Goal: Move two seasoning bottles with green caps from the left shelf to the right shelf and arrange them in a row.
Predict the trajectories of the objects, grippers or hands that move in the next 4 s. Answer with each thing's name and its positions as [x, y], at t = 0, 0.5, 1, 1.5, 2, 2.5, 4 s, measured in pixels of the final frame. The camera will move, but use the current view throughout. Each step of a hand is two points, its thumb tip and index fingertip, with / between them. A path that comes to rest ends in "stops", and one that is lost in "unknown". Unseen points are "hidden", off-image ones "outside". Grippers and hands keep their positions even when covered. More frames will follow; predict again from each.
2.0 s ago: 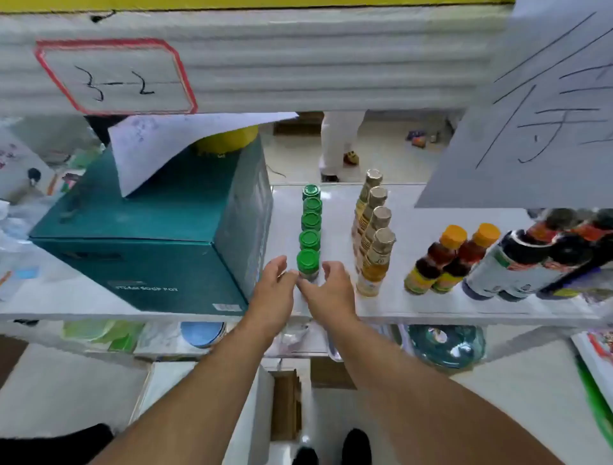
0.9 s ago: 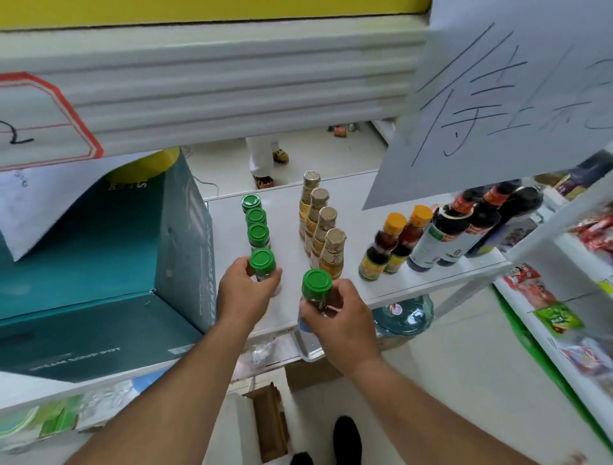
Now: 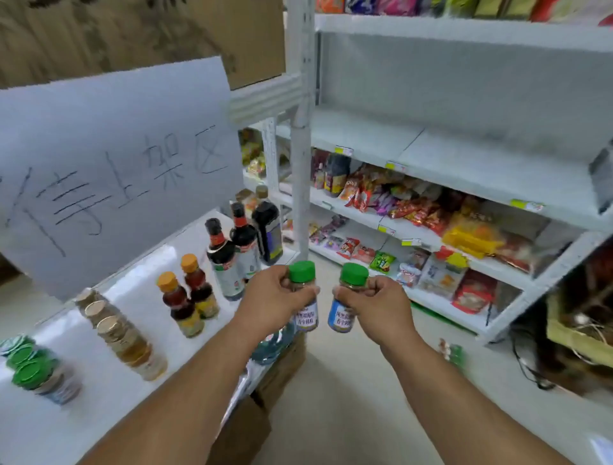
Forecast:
green-capped seasoning bottle: [347, 298] [482, 238] [480, 190] [473, 164] [476, 152] [462, 145] [454, 147]
green-capped seasoning bottle: [304, 295] [438, 231] [439, 184] [439, 159] [444, 145] [432, 143] [429, 145]
left hand: [316, 291]/[307, 283] [448, 230]/[445, 216] [450, 182]/[442, 175] [446, 157]/[440, 154] [451, 144]/[445, 138] [439, 143]/[434, 138] [442, 156]/[447, 155]
right hand: [335, 289]/[353, 294] [468, 228]/[489, 236] [469, 185]/[486, 191] [465, 160]/[478, 165] [470, 148]/[481, 153] [456, 144]/[466, 148] [458, 160]/[453, 153]

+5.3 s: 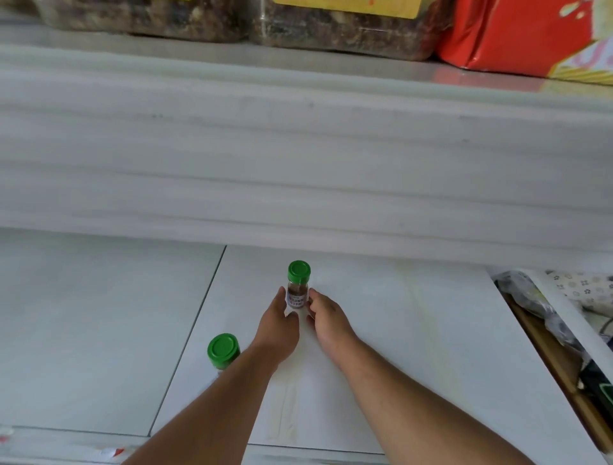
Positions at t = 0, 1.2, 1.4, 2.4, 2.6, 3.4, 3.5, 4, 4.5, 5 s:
green-capped seasoning bottle: [225, 356] [229, 361] [245, 362] [293, 360] [293, 348] [295, 305] stops
left hand: [291, 315]/[282, 286] [217, 405]/[221, 359] [232, 409]/[244, 360] [279, 389]/[290, 363] [281, 375]/[291, 351] [286, 327]/[294, 306] [286, 327]/[292, 305] [275, 358]/[269, 328] [236, 403]/[221, 365] outside
right hand: [312, 298]/[294, 303] [243, 389]/[223, 371] [259, 389]/[239, 365] [307, 378]/[300, 360] [304, 366]/[299, 350] [307, 321]/[298, 309] [307, 321]/[297, 311] [302, 354]/[308, 337] [268, 383]/[272, 359] outside

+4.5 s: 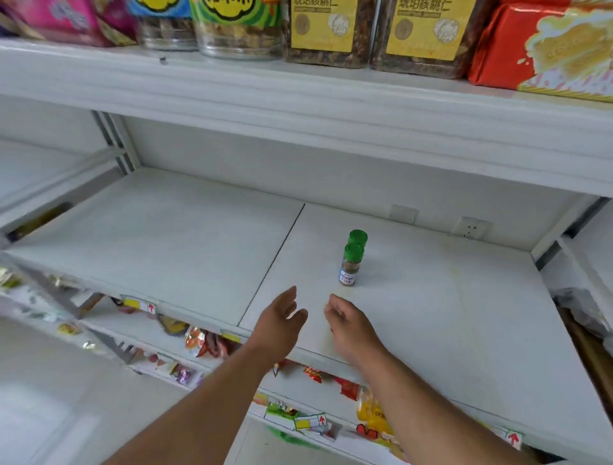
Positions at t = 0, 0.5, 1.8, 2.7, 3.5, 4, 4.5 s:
left hand: [303, 310]/[294, 287] outside unknown
right hand: [326, 305]/[329, 294] outside/[178, 449] unknown

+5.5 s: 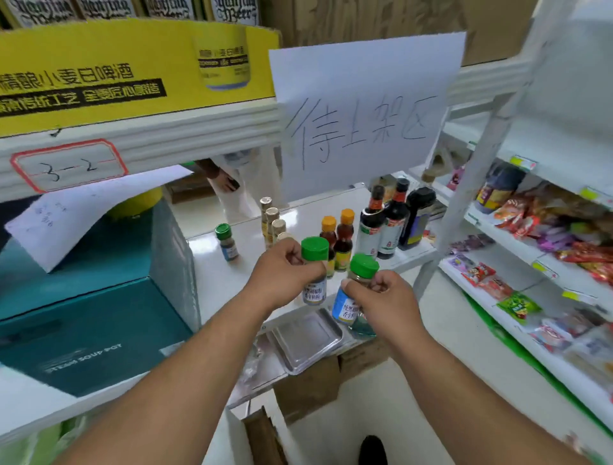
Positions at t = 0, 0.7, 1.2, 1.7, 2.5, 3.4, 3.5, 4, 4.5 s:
green-capped seasoning bottle: [354, 289] outside outside outside outside outside outside outside outside
green-capped seasoning bottle: [314, 270] [573, 273] outside outside outside outside stops
left hand: [322, 268]/[304, 265] [605, 270]/[568, 263] outside outside outside outside outside outside outside
right hand: [345, 282]/[368, 292] outside outside outside outside outside outside outside outside

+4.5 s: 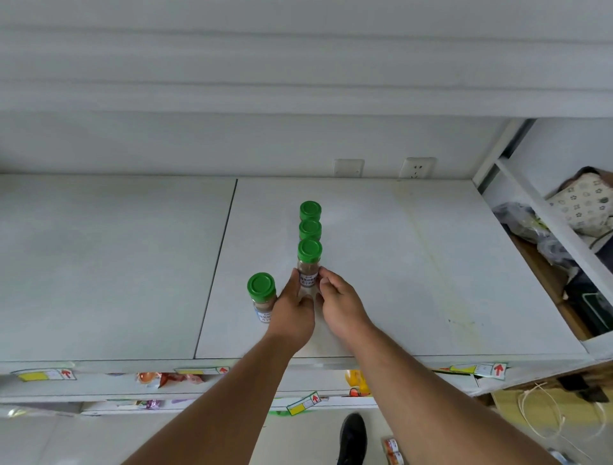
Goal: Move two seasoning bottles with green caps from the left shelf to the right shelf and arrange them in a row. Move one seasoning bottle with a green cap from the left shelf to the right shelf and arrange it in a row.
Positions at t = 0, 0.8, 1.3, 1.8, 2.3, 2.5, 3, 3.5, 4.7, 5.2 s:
green-capped seasoning bottle: [263, 296] [263, 296] [273, 294] [311, 296] [311, 293] [311, 286] [310, 280] stops
left hand: [303, 300]/[302, 268] [282, 351]/[282, 322] [260, 335]/[270, 293] [296, 331]/[304, 292] [299, 326]/[303, 296] [299, 318]/[301, 289] [299, 314]/[299, 283] [269, 335]/[256, 302] unknown
right hand: [321, 280]/[313, 267] [306, 316]/[302, 299] [291, 318]/[272, 294] [323, 323]/[304, 297] [325, 315]/[315, 292] [322, 308]/[314, 286] [323, 301]/[315, 281] [304, 329]/[306, 306] unknown

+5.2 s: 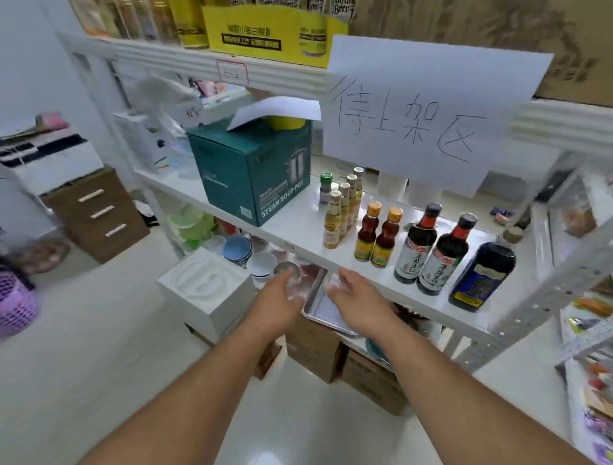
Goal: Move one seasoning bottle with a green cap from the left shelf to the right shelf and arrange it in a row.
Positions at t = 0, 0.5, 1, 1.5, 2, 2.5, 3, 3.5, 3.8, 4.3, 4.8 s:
green-capped seasoning bottle: [326, 188] [326, 188] [326, 188] [326, 188] [326, 188] [323, 185] [294, 189] [338, 240] [436, 349] outside outside
left hand: [300, 293]/[292, 266] [282, 238]/[273, 217] [278, 207]/[275, 192] [289, 195]/[290, 182] [301, 190]/[301, 179] [301, 190]/[301, 179] [281, 193]/[287, 179] [327, 237]/[342, 221] [425, 327]/[448, 311] outside outside
right hand: [328, 279]/[338, 264] [298, 229]/[310, 219] [290, 203]/[306, 200] [300, 190]/[320, 192] [321, 182]/[341, 185] [317, 180]/[329, 181] [290, 178]/[304, 181] [339, 226]/[354, 233] [439, 328]/[459, 349] outside outside

